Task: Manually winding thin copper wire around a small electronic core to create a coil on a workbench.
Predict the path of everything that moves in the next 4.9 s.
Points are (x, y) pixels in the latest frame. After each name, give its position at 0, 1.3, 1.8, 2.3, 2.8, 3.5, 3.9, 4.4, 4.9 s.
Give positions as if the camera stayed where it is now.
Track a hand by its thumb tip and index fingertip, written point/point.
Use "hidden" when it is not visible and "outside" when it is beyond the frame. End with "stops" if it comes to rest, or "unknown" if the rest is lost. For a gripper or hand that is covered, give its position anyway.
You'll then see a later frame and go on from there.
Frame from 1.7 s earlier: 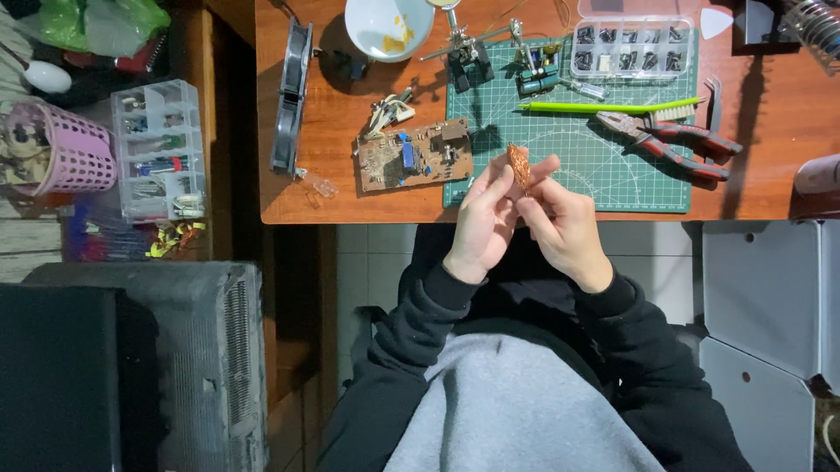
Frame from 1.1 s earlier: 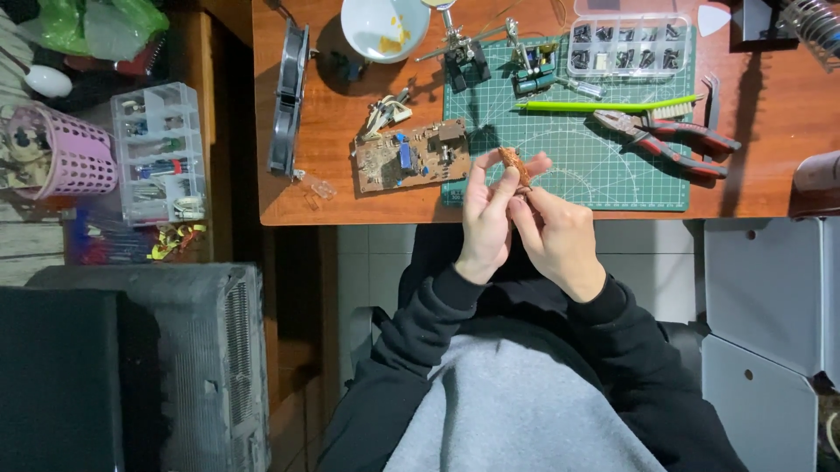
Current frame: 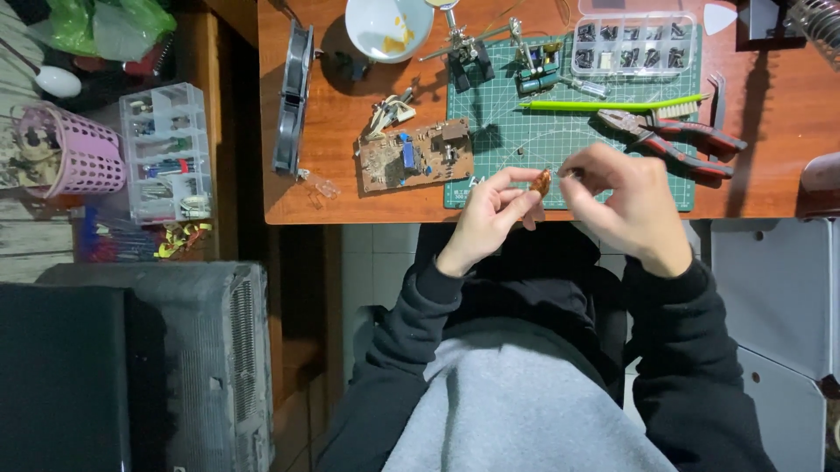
copper wire bundle: (539, 185) (523, 203) (517, 195) (545, 208) (519, 173) (503, 176) (502, 179) (490, 175) (504, 167)
small dark coil core: (575, 172) (603, 143) (611, 154) (566, 175) (527, 194) (527, 204) (531, 210) (520, 209) (511, 208)
left hand: (537, 195)/(546, 174) (512, 191)/(547, 198) (504, 183)/(534, 200) (544, 204)/(561, 200) (505, 169)/(527, 173) (494, 164)/(522, 166) (491, 169)/(517, 165) (481, 169)/(495, 167) (510, 168)/(500, 170)
right hand: (564, 180)/(560, 171) (590, 142)/(578, 157) (599, 152)/(586, 168) (561, 142)/(556, 155) (524, 187)/(528, 184) (520, 200)/(514, 192) (523, 201)/(520, 195) (504, 209)/(512, 215) (512, 214)/(517, 220)

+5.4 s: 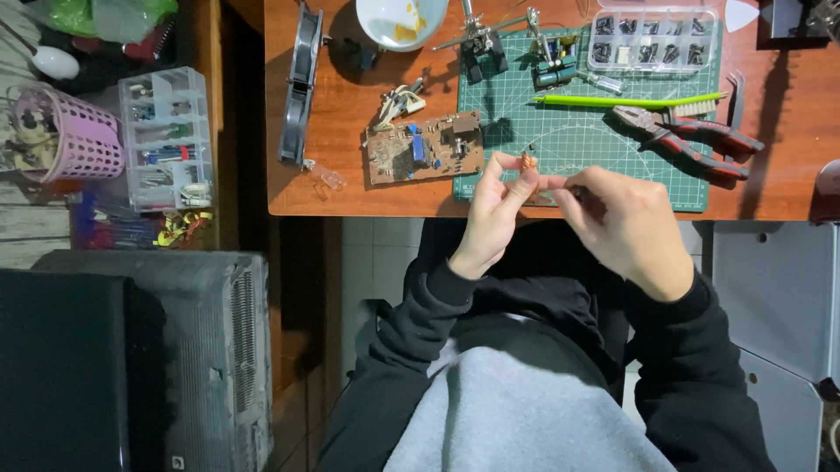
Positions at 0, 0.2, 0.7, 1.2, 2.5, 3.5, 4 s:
copper wire bundle: (529, 167) (537, 177) (560, 207) (549, 195) (528, 170) (560, 186) (545, 177)
small dark coil core: (577, 194) (578, 193) (580, 188) (582, 184) (544, 193) hidden hidden
left hand: (531, 171)/(530, 166) (538, 182)/(544, 181) (554, 212)/(562, 212) (551, 204)/(557, 200) (526, 170)/(533, 167) (542, 186)/(556, 147) (542, 185)/(547, 146)
right hand: (566, 192)/(569, 193) (572, 174)/(579, 181) (579, 156)/(578, 171) (559, 183)/(566, 190) (534, 192)/(532, 191) (576, 191)/(556, 211) (555, 193)/(546, 208)

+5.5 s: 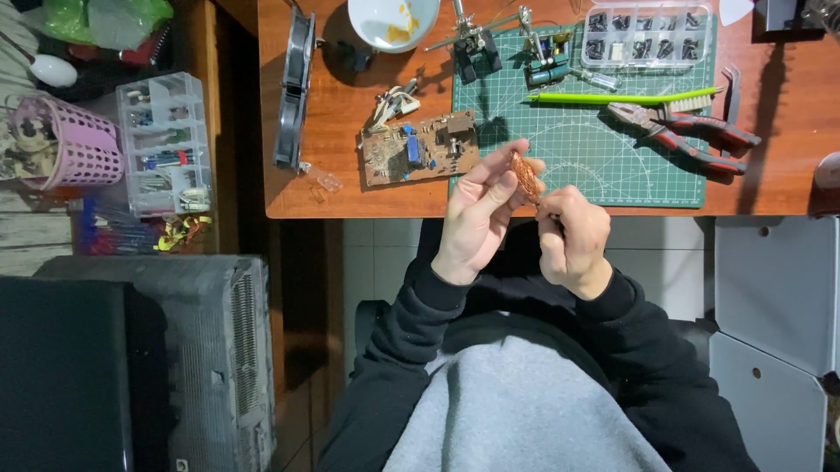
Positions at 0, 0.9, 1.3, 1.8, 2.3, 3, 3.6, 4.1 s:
copper wire bundle: (526, 177) (525, 181) (528, 181) (521, 180) (515, 179) (544, 186) (558, 199) (557, 202)
small dark coil core: (554, 218) hidden hidden hidden (518, 226) hidden hidden hidden
left hand: (513, 178)/(521, 142) (507, 178)/(513, 150) (511, 178)/(517, 153) (509, 180)/(506, 156) (516, 189)/(502, 173) (548, 197)/(541, 166) (555, 206)/(562, 179) (556, 209)/(531, 181)
right hand: (552, 217)/(537, 219) (556, 209)/(539, 219) (557, 207)/(543, 219) (523, 209)/(522, 208) (504, 220)/(509, 215) (563, 186)/(562, 193) (592, 134)/(579, 146) (552, 147)/(540, 140)

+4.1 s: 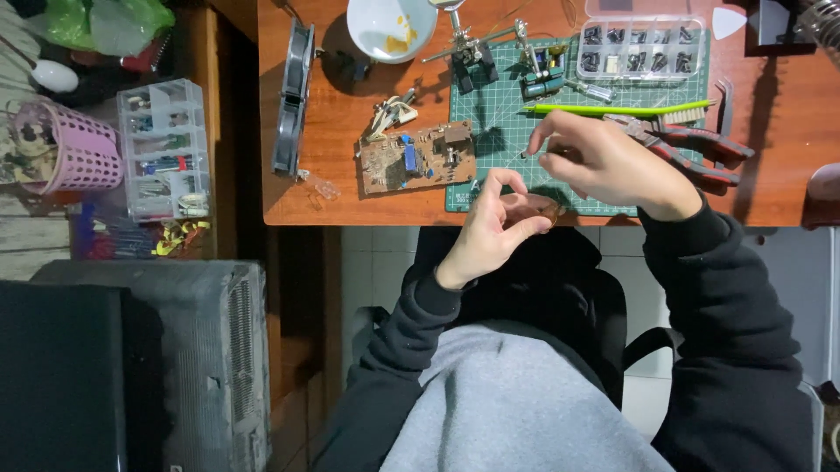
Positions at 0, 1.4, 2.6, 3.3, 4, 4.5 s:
copper wire bundle: (551, 212) (498, 172) (490, 167) (517, 185) (529, 209) (537, 210)
small dark coil core: hidden (539, 214) hidden hidden (553, 173) hidden
left hand: (550, 219)/(526, 191) (504, 181)/(493, 153) (488, 169)/(456, 166) (514, 187)/(509, 168) (523, 200)/(534, 189) (527, 213)/(536, 204)
right hand: (545, 159)/(534, 152) (531, 214)/(521, 194) (497, 215)/(491, 219) (541, 188)/(544, 193) (544, 179)/(542, 188) (533, 180)/(537, 196)

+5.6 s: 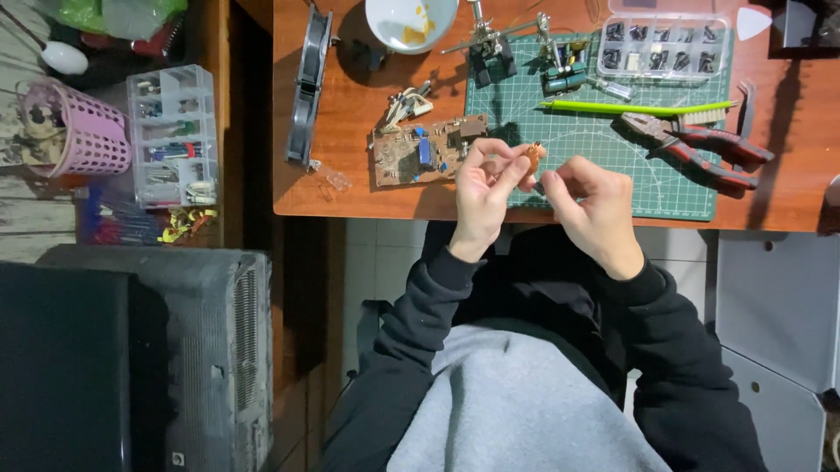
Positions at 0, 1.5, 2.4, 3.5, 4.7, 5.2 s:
small dark coil core: (541, 187) (561, 191) (553, 189) (560, 185) (563, 179) (578, 176)
left hand: (526, 160)/(516, 155) (527, 154)/(510, 151) (545, 146)/(520, 143) (555, 163)/(520, 137) (548, 166)/(515, 155) (556, 172)/(534, 155)
right hand: (548, 172)/(555, 193) (550, 190)/(539, 189) (538, 185)/(546, 175) (543, 183)/(554, 194) (551, 184)/(561, 167) (583, 179)/(560, 176)

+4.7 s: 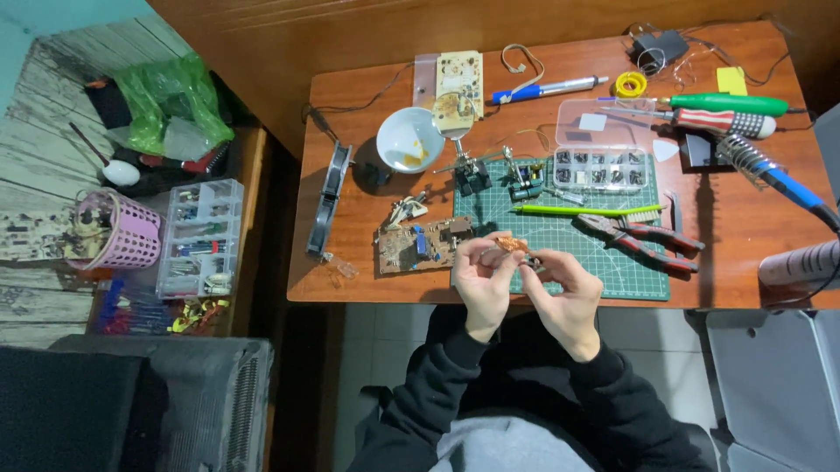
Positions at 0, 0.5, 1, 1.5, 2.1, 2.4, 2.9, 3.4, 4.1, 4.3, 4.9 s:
copper wire bundle: (512, 245) (521, 245) (526, 250) (527, 251) (533, 255) (535, 258) (528, 254) (527, 255) (528, 254) (527, 253) (537, 268)
small dark coil core: (534, 262) (546, 260) hidden hidden (545, 259) (547, 260) (557, 252) hidden hidden hidden hidden
left hand: (522, 253)/(494, 244) (529, 257)/(509, 244) (528, 264)/(517, 233) (528, 260)/(528, 230) (527, 258)/(528, 225) (520, 261)/(528, 227) (529, 263)/(530, 225) (527, 261)/(527, 224) (522, 260)/(521, 225) (520, 259)/(518, 223) (534, 273)/(530, 228)
right hand: (526, 267)/(532, 253) (551, 262)/(532, 260) (532, 265)/(531, 262) (529, 257)/(526, 252) (534, 266)/(523, 236) (535, 264)/(517, 242) (548, 259)/(549, 252) (548, 250)/(545, 258) (552, 249)/(553, 253) (553, 249)/(550, 243) (545, 234)/(541, 231)

